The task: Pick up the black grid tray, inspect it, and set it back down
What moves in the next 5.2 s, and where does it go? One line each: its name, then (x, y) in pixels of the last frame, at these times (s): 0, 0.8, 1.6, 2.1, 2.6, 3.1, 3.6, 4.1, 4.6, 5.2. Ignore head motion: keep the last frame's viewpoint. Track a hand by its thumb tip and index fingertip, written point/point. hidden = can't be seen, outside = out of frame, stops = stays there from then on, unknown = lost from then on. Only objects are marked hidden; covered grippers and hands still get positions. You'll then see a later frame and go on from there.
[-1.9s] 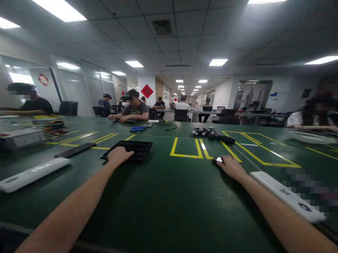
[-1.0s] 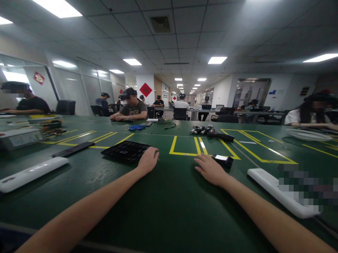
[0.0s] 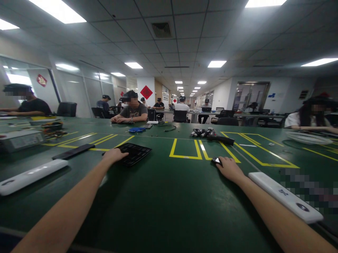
black grid tray: (130, 153) (185, 165) (189, 174) (190, 174) (190, 174) (190, 174) (190, 174) (185, 162) (133, 153) (134, 154)
small black bracket with white label: (217, 162) (198, 171) hidden hidden hidden hidden hidden (199, 171) (220, 162) (222, 164)
left hand: (129, 152)/(121, 155) (178, 165)/(176, 162) (166, 164)/(167, 163) (176, 171)/(177, 171) (177, 172)/(180, 172) (178, 171)/(179, 170) (177, 169)/(176, 166) (173, 164)/(170, 160) (136, 150)/(128, 153) (166, 164)/(171, 164)
right hand: (217, 163)/(218, 159) (191, 173)/(189, 162) (187, 180)/(179, 169) (188, 180)/(180, 170) (188, 179)/(180, 169) (188, 180)/(180, 169) (188, 180)/(180, 168) (195, 173)/(189, 164) (219, 163)/(220, 158) (187, 180)/(186, 169)

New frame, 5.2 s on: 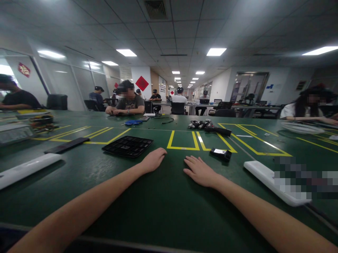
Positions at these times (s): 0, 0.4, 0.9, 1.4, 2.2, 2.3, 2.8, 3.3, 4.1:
black grid tray: (128, 147) (128, 147) (128, 147) (132, 147) (188, 160) (189, 161) (189, 164) stops
left hand: (162, 156)/(168, 156) (179, 173)/(181, 171) (158, 150)/(157, 150) (130, 146)/(123, 149) (180, 161)/(176, 157) (180, 164)/(178, 157) (160, 156)/(162, 152) (177, 160)/(175, 160) (178, 158)/(174, 163)
right hand: (183, 171)/(183, 161) (211, 150)/(212, 144) (215, 152)/(217, 151) (215, 153)/(217, 151) (189, 166)/(184, 158) (188, 167)/(182, 159) (187, 171)/(179, 158) (187, 169)/(177, 159) (187, 171)/(178, 160)

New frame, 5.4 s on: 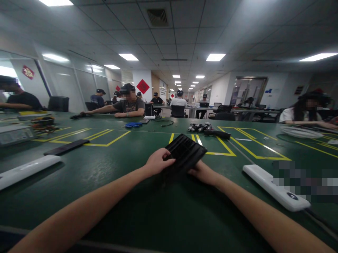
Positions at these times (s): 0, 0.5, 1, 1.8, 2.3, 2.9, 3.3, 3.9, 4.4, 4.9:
black grid tray: (182, 157) (120, 148) (118, 149) (118, 149) (118, 149) (122, 149) (157, 143) (187, 168) stops
small black bracket with white label: (193, 168) (216, 155) (220, 158) (214, 156) (215, 155) (215, 155) (199, 155) hidden hidden hidden
left hand: (173, 158)/(168, 157) (126, 148)/(117, 151) (153, 156)/(162, 153) (160, 157)/(156, 156) (144, 145)/(144, 149) (121, 148)/(118, 148) (153, 147)/(149, 148) (179, 167)/(177, 161) (164, 156)/(164, 156) (171, 152)/(164, 159)
right hand: (187, 169)/(182, 160) (216, 157)/(217, 154) (189, 167)/(188, 158) (215, 157)/(215, 153) (215, 157)/(215, 153) (215, 157)/(216, 153) (199, 159)/(198, 151) (184, 171)/(177, 164) (185, 172)/(177, 160) (185, 171)/(176, 159)

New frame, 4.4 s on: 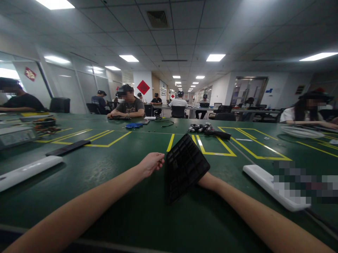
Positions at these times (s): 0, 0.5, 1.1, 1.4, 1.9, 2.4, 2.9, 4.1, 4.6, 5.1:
black grid tray: (185, 167) (186, 167) (186, 167) (187, 166) (186, 167) (186, 166) (184, 162) (129, 149) stops
left hand: (164, 156)/(163, 157) (171, 152)/(164, 160) (175, 164)/(175, 163) (177, 163)/(174, 164) (177, 163)/(174, 166) (172, 159)/(170, 159) (174, 163)/(171, 159) (164, 157)/(163, 157) (161, 153)/(157, 156) (134, 149)/(127, 152)
right hand: (185, 172)/(177, 161) (184, 171)/(176, 160) (183, 171)/(174, 164) (184, 171)/(175, 164) (184, 172)/(176, 163) (184, 172)/(175, 161) (187, 169)/(181, 161) (189, 167)/(187, 161) (212, 158)/(212, 153) (212, 158)/(211, 153)

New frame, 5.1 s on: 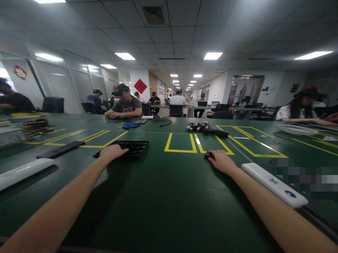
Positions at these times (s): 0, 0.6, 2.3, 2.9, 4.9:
black grid tray: (124, 150) (179, 161) hidden (184, 170) hidden
small black bracket with white label: (210, 155) (192, 166) hidden hidden (209, 156)
left hand: (129, 149)/(121, 153) (171, 160)/(167, 159) (174, 163)/(170, 166) (173, 165)/(170, 167) unknown
right hand: (210, 157)/(209, 152) (182, 170)/(180, 159) unknown

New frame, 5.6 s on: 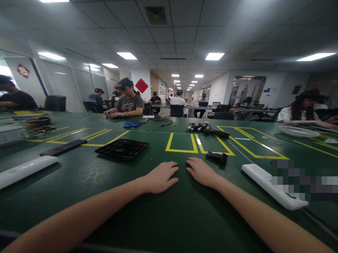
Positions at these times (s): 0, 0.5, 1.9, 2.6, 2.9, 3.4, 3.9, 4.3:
black grid tray: (123, 149) (123, 149) (184, 166) (188, 168) stops
left hand: (176, 178)/(179, 168) (159, 159)/(156, 159) (178, 166)/(176, 161) (171, 159)/(167, 163) (174, 163)/(172, 162) (178, 164)/(174, 164) (176, 165)/(176, 164) (171, 161)/(170, 160)
right hand: (187, 169)/(186, 162) (212, 152)/(214, 146) (187, 170)/(182, 161) (185, 172)/(177, 161) stops

